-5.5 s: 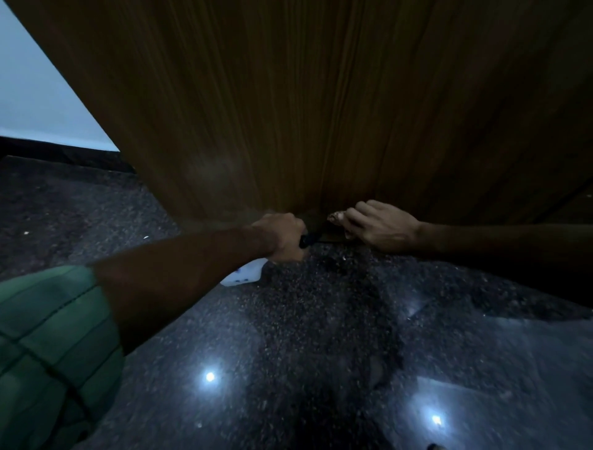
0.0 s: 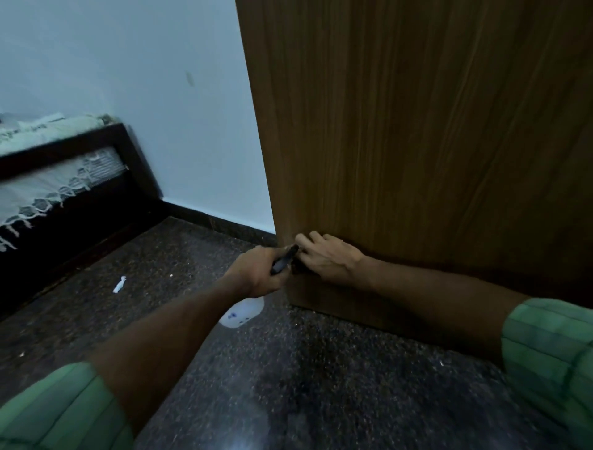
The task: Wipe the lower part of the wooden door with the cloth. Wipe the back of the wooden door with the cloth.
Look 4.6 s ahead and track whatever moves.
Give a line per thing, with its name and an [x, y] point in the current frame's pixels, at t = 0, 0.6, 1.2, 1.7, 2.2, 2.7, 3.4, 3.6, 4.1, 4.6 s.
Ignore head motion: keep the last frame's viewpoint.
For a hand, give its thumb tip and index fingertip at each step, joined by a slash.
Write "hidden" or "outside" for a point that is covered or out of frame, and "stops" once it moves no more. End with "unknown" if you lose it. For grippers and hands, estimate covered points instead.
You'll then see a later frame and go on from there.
white spray bottle with black nozzle: [248, 302] [216, 165] hidden hidden hidden outside hidden hidden hidden hidden
red checkered cloth: [301, 260] [263, 112] hidden hidden outside outside hidden hidden hidden hidden
brown wooden door: [426, 153] [426, 153] [426, 153] [426, 153] outside outside outside hidden hidden hidden
left hand: [289, 269]/[282, 272] [234, 104]/[234, 121] unknown
right hand: [309, 258]/[299, 249] [277, 110]/[275, 104] unknown

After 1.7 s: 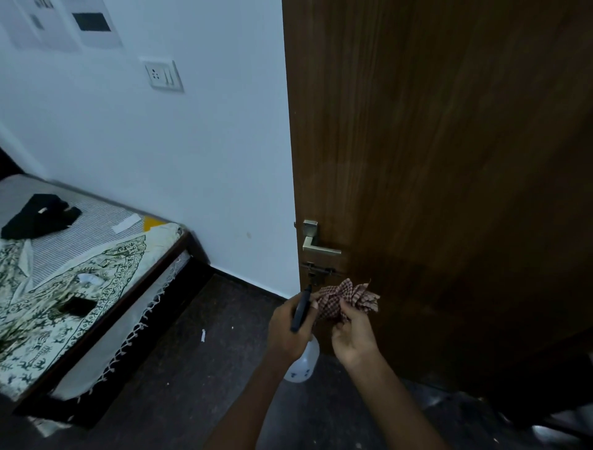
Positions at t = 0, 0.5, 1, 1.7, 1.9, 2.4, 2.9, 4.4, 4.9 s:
white spray bottle with black nozzle: [302, 351] [285, 280] [282, 243] [259, 292] [252, 330] [231, 437] outside outside outside
red checkered cloth: [345, 298] [318, 233] [317, 229] [330, 319] [313, 364] outside outside hidden hidden
brown wooden door: [440, 190] [419, 173] [428, 151] [441, 217] [418, 239] [440, 324] [547, 449] outside hidden
left hand: [314, 303]/[315, 296] [292, 238]/[295, 235] [292, 209]/[294, 211] [283, 264]/[283, 266] [280, 300]/[280, 304] [279, 415]/[277, 418] outside outside outside
right hand: [336, 302]/[334, 297] [318, 244]/[325, 233] [313, 235]/[325, 232] [348, 315]/[363, 317] [319, 366]/[316, 354] [341, 449]/[333, 426] outside unknown

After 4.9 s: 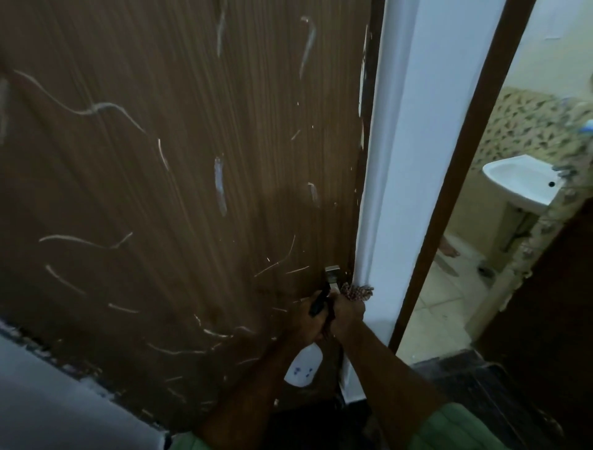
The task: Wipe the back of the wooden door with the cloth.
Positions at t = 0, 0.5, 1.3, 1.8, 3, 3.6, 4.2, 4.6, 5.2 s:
white spray bottle with black nozzle: [306, 355] [285, 332] [222, 63] outside outside outside outside outside outside
red checkered cloth: hidden [352, 270] outside outside outside outside outside outside outside
brown wooden door: [187, 191] [158, 155] hidden hidden hidden hidden hidden hidden hidden
left hand: [325, 306]/[320, 298] [306, 284]/[307, 283] outside outside unknown

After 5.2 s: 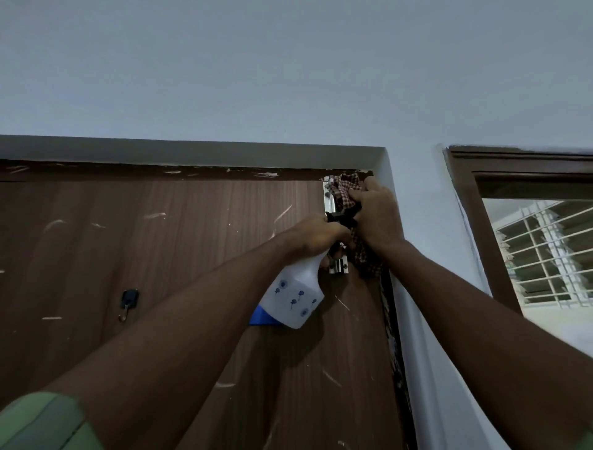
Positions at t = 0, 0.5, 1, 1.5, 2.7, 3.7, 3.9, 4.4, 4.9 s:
white spray bottle with black nozzle: [296, 288] [308, 294] [315, 317] [248, 274] [238, 285] [254, 272] [258, 273] [175, 268] [167, 267]
red checkered cloth: [350, 209] [351, 216] [351, 233] [332, 198] [323, 224] [321, 228] [324, 228] [330, 213] [316, 214]
left hand: [345, 234]/[346, 242] [341, 237]/[345, 246] [339, 260]/[345, 262] [287, 213]/[292, 227] [280, 223]/[286, 233] [266, 208]/[265, 209] [279, 230]/[278, 226] [238, 228]/[233, 241] [236, 223]/[224, 234]
right hand: [358, 207]/[349, 198] [362, 220]/[351, 207] [362, 231]/[355, 214] [301, 213]/[296, 207] [290, 234]/[291, 215] [275, 233]/[268, 215] [267, 241]/[270, 222] [298, 222]/[304, 187] [284, 208]/[291, 176]

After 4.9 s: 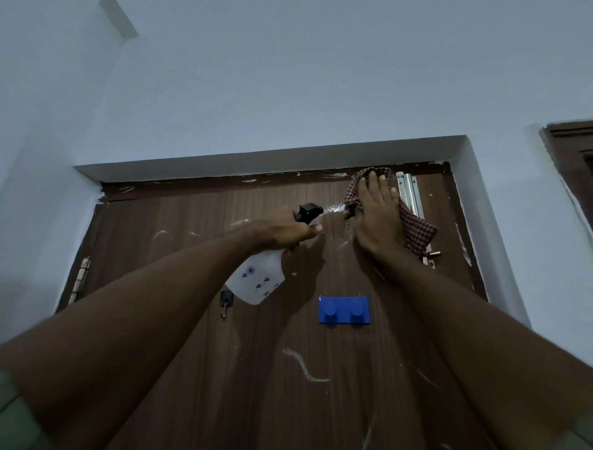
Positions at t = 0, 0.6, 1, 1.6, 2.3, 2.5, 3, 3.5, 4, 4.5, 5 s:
white spray bottle with black nozzle: [259, 269] [254, 272] [262, 270] [273, 265] [249, 273] [236, 275] [197, 281] [185, 287] [176, 281] [167, 286] [146, 281]
red checkered cloth: [394, 212] [331, 243] [329, 204] [307, 244] [308, 249] [310, 205] [304, 207] [287, 208] [258, 218] [224, 237] [216, 248]
left hand: [318, 225]/[306, 236] [313, 227]/[309, 235] [310, 218]/[306, 223] [302, 225]/[293, 222] [287, 227]/[284, 240] [281, 224]/[275, 239] [246, 239]/[240, 250] [230, 239]/[223, 243] [218, 239]/[213, 242] [201, 239]/[192, 243] [179, 235]/[175, 236]
right hand: [360, 207]/[365, 175] [337, 245]/[314, 222] [328, 178]/[321, 178] [310, 240]/[307, 223] [317, 250]/[305, 225] [317, 207]/[316, 178] [313, 211]/[309, 184] [293, 215]/[295, 180] [263, 221]/[259, 189] [226, 238]/[221, 212] [220, 243]/[211, 223]

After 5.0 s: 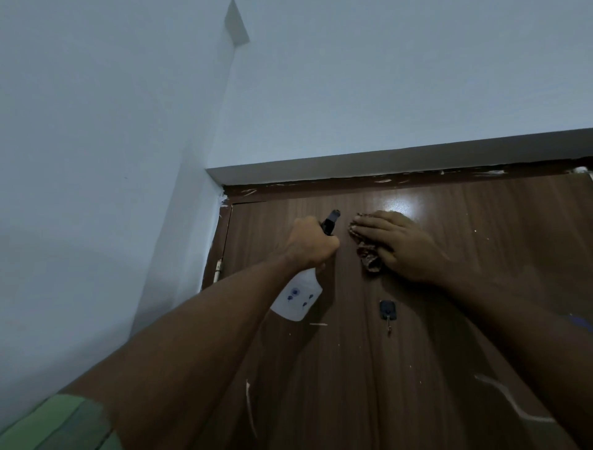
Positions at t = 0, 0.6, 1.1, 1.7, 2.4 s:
white spray bottle with black nozzle: [299, 288] [267, 298] [254, 304] [223, 302] [221, 302]
red checkered cloth: [368, 253] [337, 223] [311, 244] [296, 242] [266, 262]
left hand: [331, 238]/[327, 240] [299, 243]/[294, 247] [281, 251]/[278, 259] [248, 252]/[248, 258] [241, 253]/[242, 261]
right hand: [377, 248]/[357, 226] [339, 219]/[340, 190] [313, 238]/[302, 212] [298, 231]/[285, 212] [264, 247]/[250, 236]

